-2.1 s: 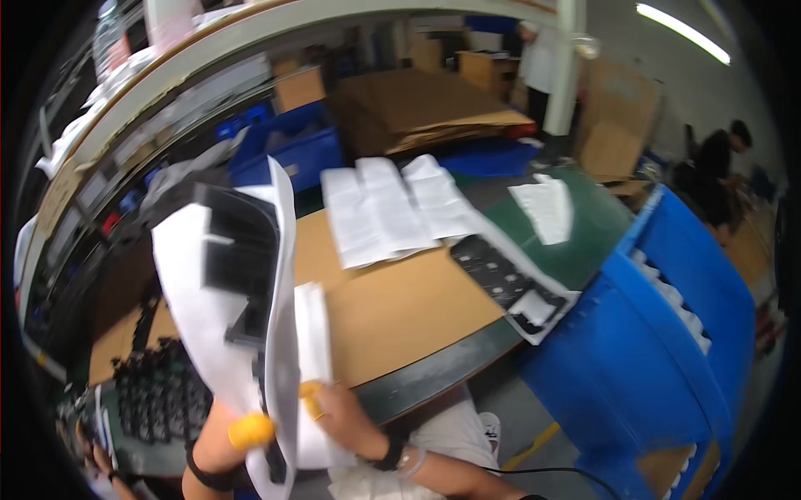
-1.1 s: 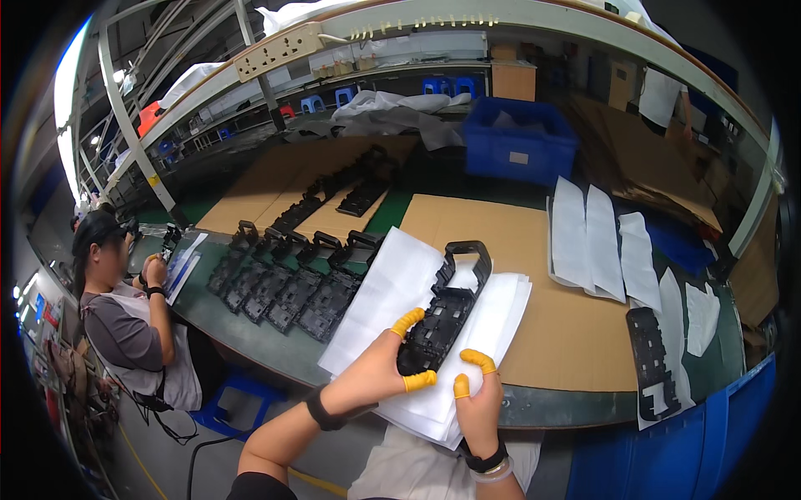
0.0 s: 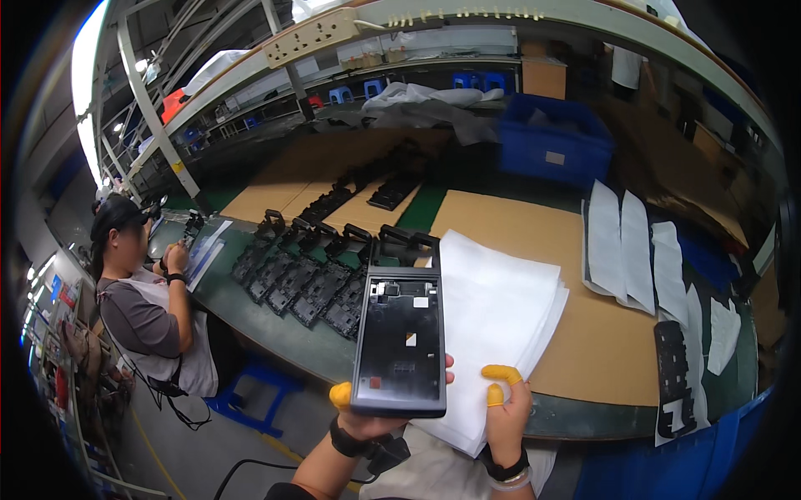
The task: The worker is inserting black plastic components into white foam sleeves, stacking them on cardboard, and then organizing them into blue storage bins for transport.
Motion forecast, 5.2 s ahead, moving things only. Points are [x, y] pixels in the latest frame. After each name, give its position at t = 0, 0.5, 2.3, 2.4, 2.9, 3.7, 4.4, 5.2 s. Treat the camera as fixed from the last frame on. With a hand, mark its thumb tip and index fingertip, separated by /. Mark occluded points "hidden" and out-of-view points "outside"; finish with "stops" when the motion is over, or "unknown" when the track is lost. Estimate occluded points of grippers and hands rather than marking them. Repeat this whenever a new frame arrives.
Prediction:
stack of white foam sheets: [476, 337] [462, 338] [458, 350] [460, 346] [462, 340] [474, 348] [456, 341] [493, 343]
black plastic housing: [400, 327] [286, 229] hidden hidden hidden hidden hidden hidden
black plastic housing: hidden hidden hidden hidden hidden [498, 325] [478, 342] [458, 314]
white foam sheet: [482, 327] [461, 335] [462, 350] [465, 345] [464, 337] hidden hidden hidden
white foam sheet: [605, 240] [605, 240] [605, 240] [597, 240] [556, 220] [448, 308] [436, 315] [514, 321]
left hand: [363, 373]/[427, 339] [299, 307]/[287, 270] [588, 272]/[590, 259] [585, 279]/[582, 267] [535, 261]/[525, 220] [453, 430]/[475, 386] [468, 378]/[449, 330] [411, 299]/[441, 299]
right hand: [493, 389]/[487, 375] [494, 393]/[490, 378] [476, 398]/[477, 382] [471, 397]/[474, 378] [473, 392]/[472, 374] [479, 384]/[485, 371] [488, 385]/[490, 376] [498, 385]/[500, 361]

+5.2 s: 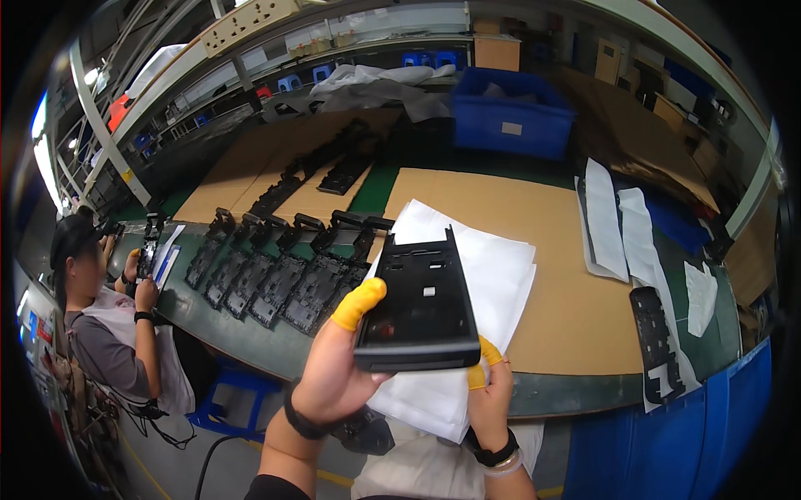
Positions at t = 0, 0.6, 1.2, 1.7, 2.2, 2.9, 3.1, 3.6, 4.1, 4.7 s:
stack of white foam sheets: [463, 325] [447, 323] [428, 317] [427, 311] [425, 313] [430, 327] [428, 336] [419, 329] [431, 327] [433, 325]
black plastic housing: [419, 304] [361, 290] [180, 228] [206, 244] [194, 236] hidden hidden hidden hidden hidden
black plastic housing: hidden hidden hidden hidden hidden hidden hidden hidden [468, 314] [417, 326]
white foam sheet: [482, 300] [456, 315] [426, 312] [424, 305] [422, 307] [445, 327] [443, 335] [422, 325] hidden hidden
white foam sheet: [605, 219] [605, 219] [605, 219] [605, 219] [605, 219] [600, 218] [578, 215] [555, 123] [435, 294] [463, 313]
left hand: [368, 290]/[400, 287] [339, 285]/[344, 256] [176, 257]/[173, 246] [190, 255]/[192, 251] [303, 188]/[307, 170] [590, 264]/[582, 240] [561, 259]/[542, 229] [512, 166]/[528, 133] [453, 404]/[457, 352] [411, 361]/[405, 310]
right hand: [474, 368]/[472, 343] [474, 369]/[472, 343] [482, 373]/[479, 348] [479, 371]/[479, 349] [467, 371]/[470, 346] [434, 375]/[438, 355] [438, 374]/[440, 355] [451, 366]/[451, 341] [453, 363]/[460, 341] [466, 363]/[476, 340]

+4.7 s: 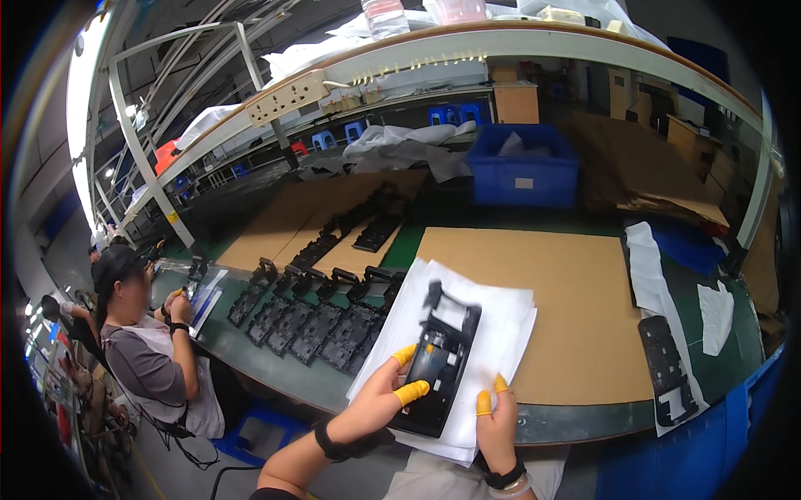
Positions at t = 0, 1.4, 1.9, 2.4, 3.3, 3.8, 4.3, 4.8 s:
stack of white foam sheets: [451, 362] [449, 362] [461, 358] [521, 361] [518, 361] stops
black plastic housing: [436, 362] [372, 332] [381, 310] [423, 298] [422, 345] [406, 364] stops
white foam sheet: [476, 350] [449, 359] [459, 356] [519, 359] [516, 358] stops
black plastic housing: [343, 326] [343, 326] [343, 326] [343, 326] [343, 326] [343, 326] [343, 326] [314, 318]
black plastic housing: [314, 324] [314, 324] [314, 324] [314, 324] [314, 324] [310, 325] [305, 326] [285, 313]
left hand: [427, 389]/[424, 347] [355, 333]/[358, 306] [376, 360]/[367, 348] [410, 371]/[406, 350] [420, 387]/[407, 373] [335, 342]/[312, 316] [315, 360]/[286, 333] [299, 347]/[275, 318]
right hand: [480, 395]/[490, 375] [478, 399]/[482, 379] [497, 400]/[501, 384] [560, 404]/[567, 384] [557, 406]/[564, 386] [555, 406]/[562, 384] [554, 405]/[559, 387] [551, 406]/[554, 388]

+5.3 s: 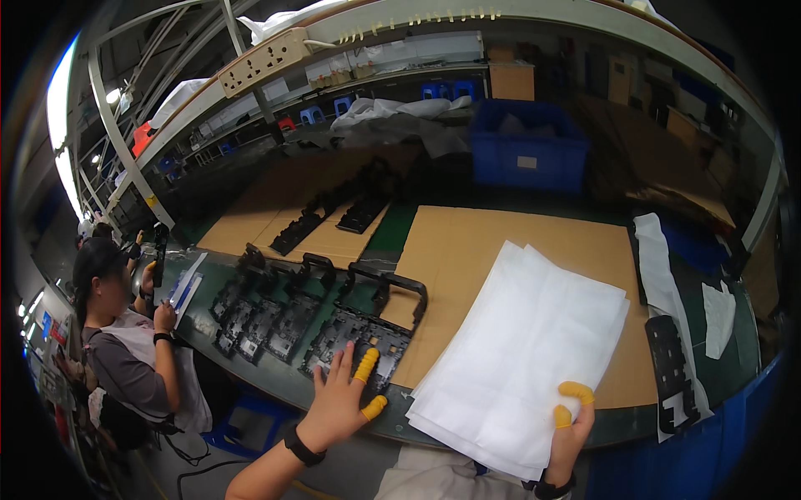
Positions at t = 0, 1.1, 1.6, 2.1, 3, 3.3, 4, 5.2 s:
stack of white foam sheets: [521, 356] [520, 367] [523, 359] [517, 362] [501, 367] [505, 364] stops
black plastic housing: hidden hidden hidden [614, 161] [439, 226] [427, 287] [538, 352] [445, 295]
white foam sheet: [521, 354] [523, 368] [542, 361] [519, 358] hidden hidden hidden hidden
white foam sheet: [655, 262] [655, 262] [601, 251] [604, 183] [461, 320] [448, 372] [496, 333] [508, 359]
left hand: [381, 403]/[364, 368] [647, 291]/[639, 262] [596, 274]/[581, 225] [552, 220]/[583, 183] [415, 330]/[418, 290] [431, 378]/[401, 281] [520, 375]/[506, 310] [423, 355]/[415, 343]
right hand: [559, 412]/[564, 394] [535, 411]/[542, 392] [538, 407]/[543, 392] [544, 405]/[548, 385] [535, 407]/[534, 391] [536, 406]/[536, 390] [537, 403]/[553, 385] [543, 414]/[541, 394]

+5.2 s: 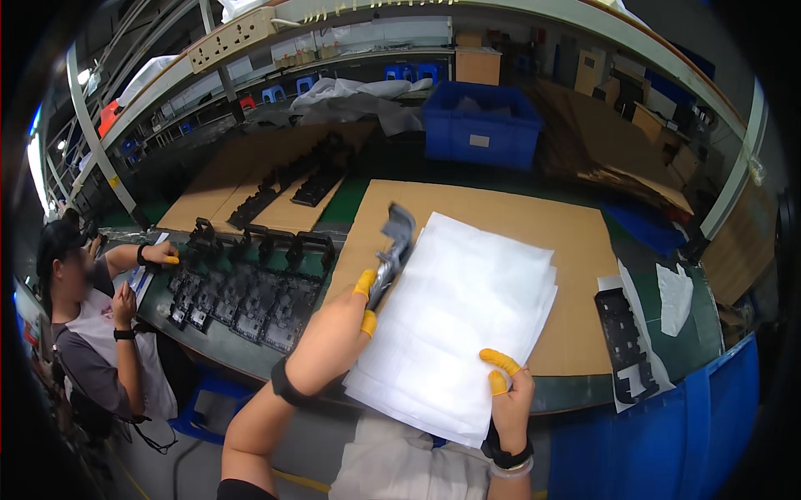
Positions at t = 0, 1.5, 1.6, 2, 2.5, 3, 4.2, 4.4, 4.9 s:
stack of white foam sheets: [453, 325] [459, 308] [459, 306] [448, 309] [454, 302] [454, 331] [461, 333] stops
black plastic housing: [625, 343] [625, 343] [625, 343] [607, 346] [629, 331] [504, 322] [427, 305] [461, 301] [468, 296]
white foam sheet: [453, 322] [461, 297] [460, 298] [450, 290] [449, 294] hidden hidden hidden hidden
white foam sheet: [641, 330] [641, 330] [641, 330] [628, 334] [650, 357] [458, 298] [475, 323] [496, 318] [494, 330]
left hand: [369, 318]/[362, 307] [593, 329]/[617, 312] [600, 330]/[625, 314] [589, 328]/[614, 310] [593, 398]/[575, 309] [475, 384]/[469, 311] [433, 371]/[411, 332] [465, 366]/[442, 335] [459, 358]/[433, 323]
right hand: [493, 379]/[490, 359] [471, 378]/[479, 381] [470, 378]/[479, 382] [474, 373]/[480, 364] [481, 373]/[485, 362] [490, 368]/[488, 358] [480, 371]/[496, 341] stops

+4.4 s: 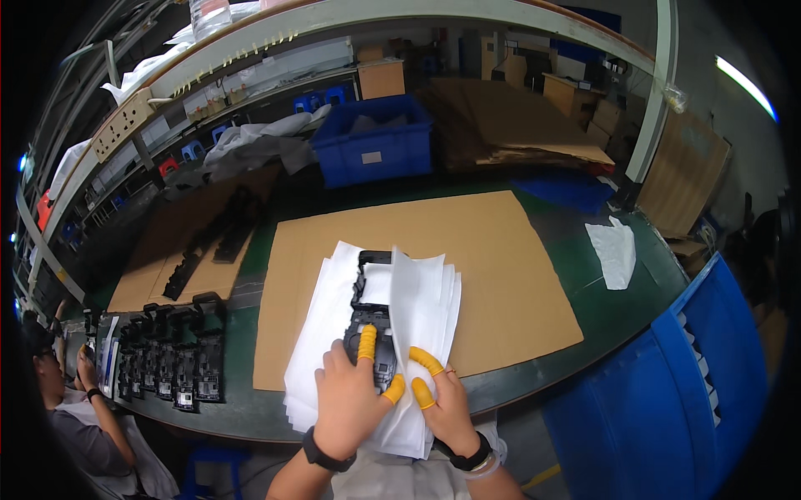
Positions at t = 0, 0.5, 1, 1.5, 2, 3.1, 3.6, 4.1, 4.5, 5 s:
stack of white foam sheets: [376, 350] [381, 349] [376, 350] [389, 347] [391, 340] [383, 342] [377, 341] stops
black plastic housing: [372, 322] [380, 316] [368, 315] [324, 342] [270, 387] [246, 382] [238, 381] [241, 363] [222, 353] [193, 359]
white foam sheet: [407, 331] [409, 343] [393, 347] [392, 342] [386, 337] [377, 341] [371, 340] stops
left hand: [395, 383]/[364, 359] [389, 376]/[355, 349] [394, 384]/[349, 357] [314, 409]/[307, 359] [239, 433]/[312, 409] [225, 391]/[275, 358] [217, 388]/[262, 354] [267, 404]/[243, 379] [240, 394]/[222, 381] [266, 352]/[256, 341]
right hand: [413, 384]/[420, 354] [407, 384]/[425, 349] [407, 386]/[426, 347] [424, 380]/[455, 339] [432, 383]/[427, 371] [435, 382]/[429, 371] [434, 380]/[431, 370] [435, 382]/[431, 372] [434, 384]/[431, 373] [423, 382]/[430, 373]

